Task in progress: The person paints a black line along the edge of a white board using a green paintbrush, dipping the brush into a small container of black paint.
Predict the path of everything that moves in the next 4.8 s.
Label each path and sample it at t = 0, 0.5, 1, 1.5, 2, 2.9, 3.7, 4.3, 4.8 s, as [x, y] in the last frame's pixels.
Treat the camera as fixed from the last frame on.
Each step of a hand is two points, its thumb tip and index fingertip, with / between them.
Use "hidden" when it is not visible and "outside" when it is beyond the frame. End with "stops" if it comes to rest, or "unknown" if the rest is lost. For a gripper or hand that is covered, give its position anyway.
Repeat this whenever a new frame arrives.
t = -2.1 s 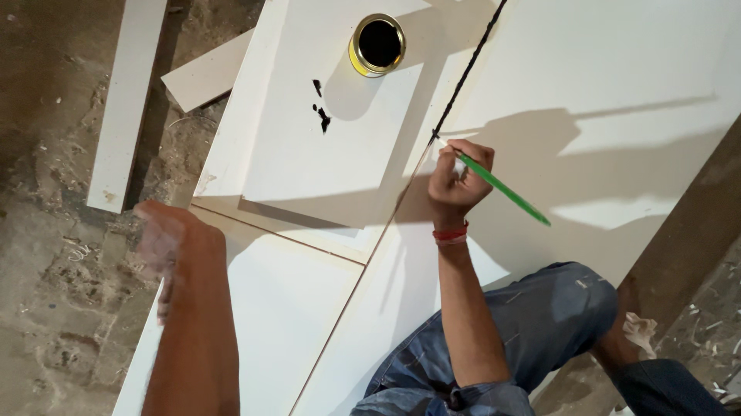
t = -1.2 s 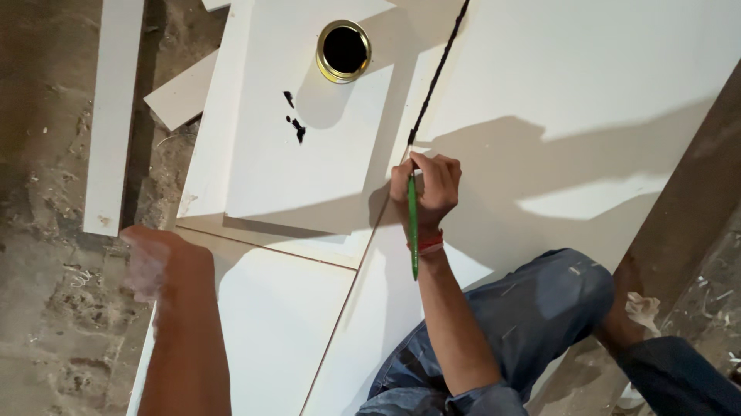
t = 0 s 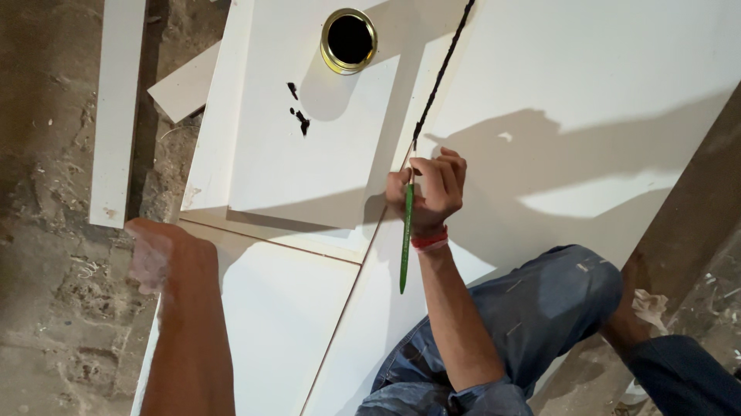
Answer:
green paintbrush: [409, 216] [407, 209] [407, 209] [406, 211] [408, 209] [401, 210] [446, 202] stops
left hand: [194, 268]/[157, 260] [195, 253]/[147, 247] [195, 248]/[141, 239] [176, 299]/[164, 265] [187, 288]/[157, 259] [194, 256]/[156, 242] [191, 249]/[163, 239] [178, 221]/[166, 237] [190, 227]/[168, 233]
right hand: [411, 169]/[412, 163] [411, 165]/[412, 161] [411, 164]/[411, 163] [411, 162]/[410, 162] [413, 162]/[411, 163] [411, 162]/[410, 166] [426, 163]/[427, 152] [424, 163]/[424, 155] [422, 165]/[422, 157]

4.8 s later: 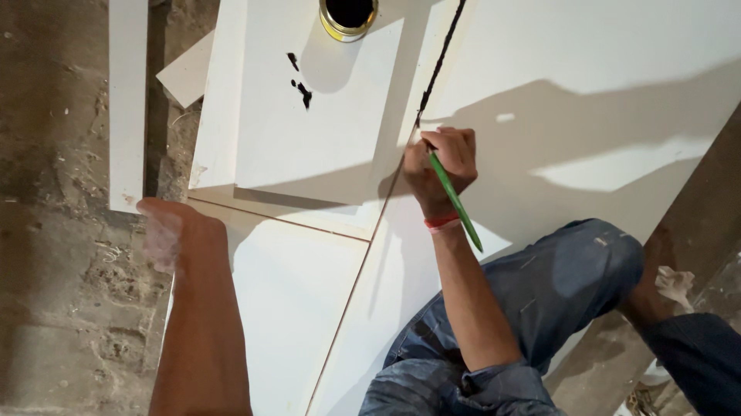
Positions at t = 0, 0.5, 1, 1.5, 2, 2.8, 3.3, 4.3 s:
green paintbrush: [448, 185] [438, 186] [436, 187] [432, 191] [425, 191] [444, 189] [445, 190] [448, 198]
left hand: [201, 219]/[179, 225] [204, 240]/[159, 228] [203, 228]/[158, 223] [206, 233]/[174, 237] [208, 228]/[174, 229] [205, 287]/[196, 240] [203, 287]/[195, 246] [221, 241]/[176, 230]
right hand: [426, 143]/[426, 135] [425, 142]/[423, 132] [423, 140]/[422, 135] [424, 141]/[423, 133] [423, 139]/[421, 136] [433, 139]/[434, 133] [435, 142]/[435, 140] [437, 149]/[442, 151]

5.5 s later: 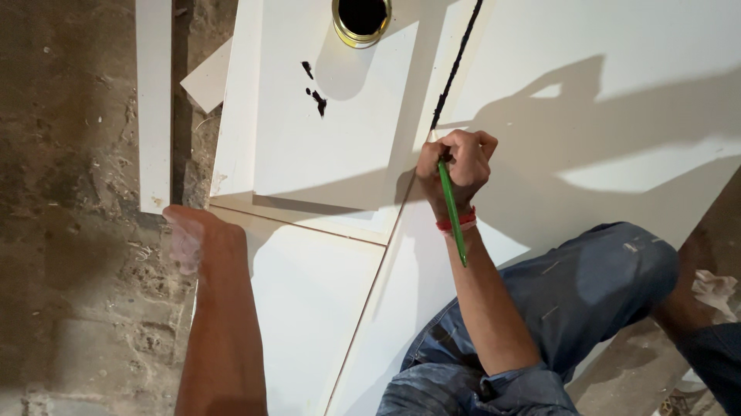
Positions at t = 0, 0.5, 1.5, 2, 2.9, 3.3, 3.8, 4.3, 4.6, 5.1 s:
green paintbrush: [448, 194] [454, 194] [450, 192] [548, 97] [495, 70] [489, 69] [500, 86] [557, 134] [564, 122] [528, 76]
left hand: [220, 262]/[204, 249] [215, 278]/[208, 255] [230, 223]/[202, 227] [221, 230]/[203, 243] [213, 217]/[219, 233] [211, 213]/[224, 229] [202, 213]/[224, 229] [200, 214]/[226, 232] [236, 201]/[219, 212] [243, 216]/[200, 216]
right hand: [445, 141]/[446, 142] [449, 144]/[449, 144] [450, 142]/[455, 133] [474, 123]/[466, 123] [436, 121]/[446, 120] [433, 116]/[443, 114] [441, 127]/[449, 126] [483, 137]/[474, 137] [487, 101]/[485, 96] [465, 87]/[458, 86]

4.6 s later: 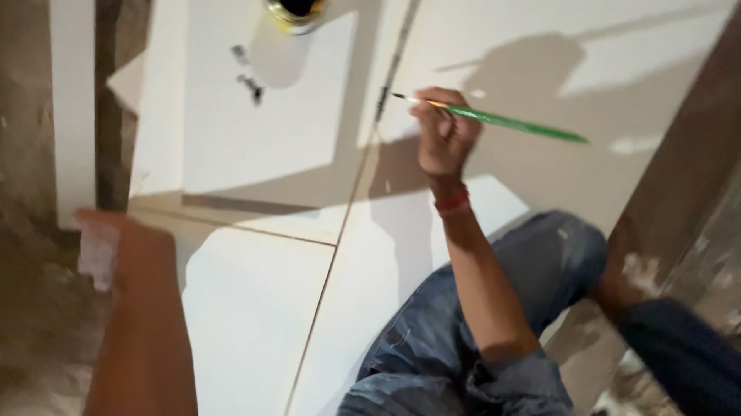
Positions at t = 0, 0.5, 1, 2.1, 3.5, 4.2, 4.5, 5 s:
green paintbrush: [491, 119] [456, 80] [447, 76] [467, 49] [430, 7] [440, 166] [428, 174] [423, 167]
left hand: [129, 217]/[103, 232] [138, 239]/[71, 237] [127, 243]/[66, 244] [92, 223]/[81, 245] [67, 213]/[99, 247] [78, 226]/[87, 249] [50, 222]/[88, 253] [82, 219]/[100, 246]
right hand: [423, 101]/[420, 96] [402, 84]/[396, 83] [395, 91]/[388, 90] [404, 40]/[394, 33] outside/[368, 3] [397, 147]/[393, 138] [382, 149]/[380, 142] [383, 145]/[381, 135]

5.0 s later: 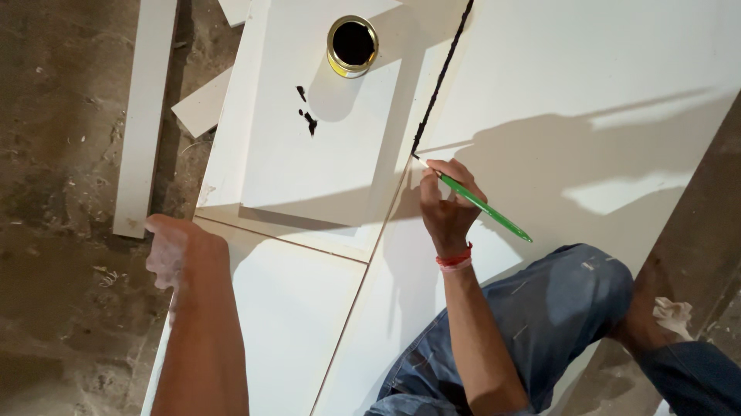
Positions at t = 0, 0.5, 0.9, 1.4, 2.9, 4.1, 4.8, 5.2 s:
green paintbrush: [472, 198] [472, 193] [478, 197] [472, 198] [465, 193] [429, 219] [441, 223] [451, 219]
left hand: [179, 224]/[190, 247] [209, 242]/[179, 239] [202, 231]/[183, 241] [171, 211]/[186, 239] [186, 216]/[194, 247] [158, 212]/[192, 235] [184, 220]/[190, 239] [184, 217]/[182, 236]
right hand: [433, 173]/[432, 164] [432, 175]/[430, 166] [438, 173]/[435, 163] [436, 172]/[433, 162] [428, 169]/[425, 160] [409, 173]/[417, 173] [412, 181]/[416, 179] [419, 181]/[419, 178]

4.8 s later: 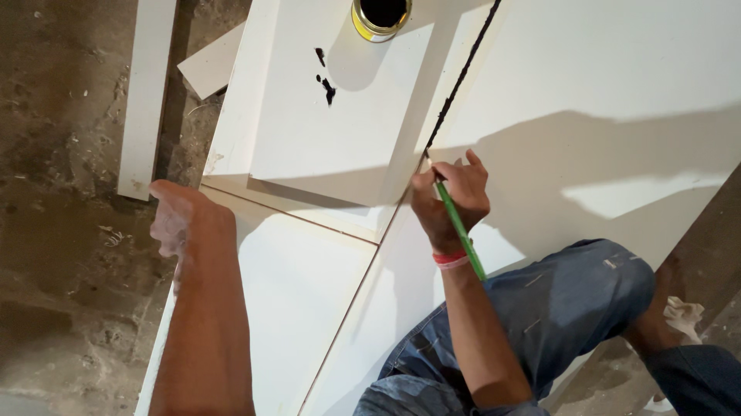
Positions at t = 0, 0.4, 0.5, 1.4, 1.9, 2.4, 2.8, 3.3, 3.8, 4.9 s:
green paintbrush: [454, 215] [465, 212] [463, 211] [463, 207] [440, 224] [418, 228] [416, 227] [414, 229] [411, 230] [405, 226]
left hand: [191, 192]/[196, 211] [190, 189]/[189, 209] [190, 186]/[190, 209] [174, 175]/[196, 201] [170, 175]/[197, 199] [166, 178]/[200, 199] [183, 191]/[188, 208] [147, 181]/[193, 203] [146, 188]/[189, 210] [165, 191]/[192, 217]
right hand: [428, 169]/[432, 167] [435, 169]/[435, 166] [438, 168]/[436, 164] [435, 164]/[433, 167] [427, 176]/[431, 170] [417, 175]/[422, 173] [415, 172]/[416, 171] [413, 174]/[414, 175] [407, 177]/[408, 179] [405, 174]/[406, 176]

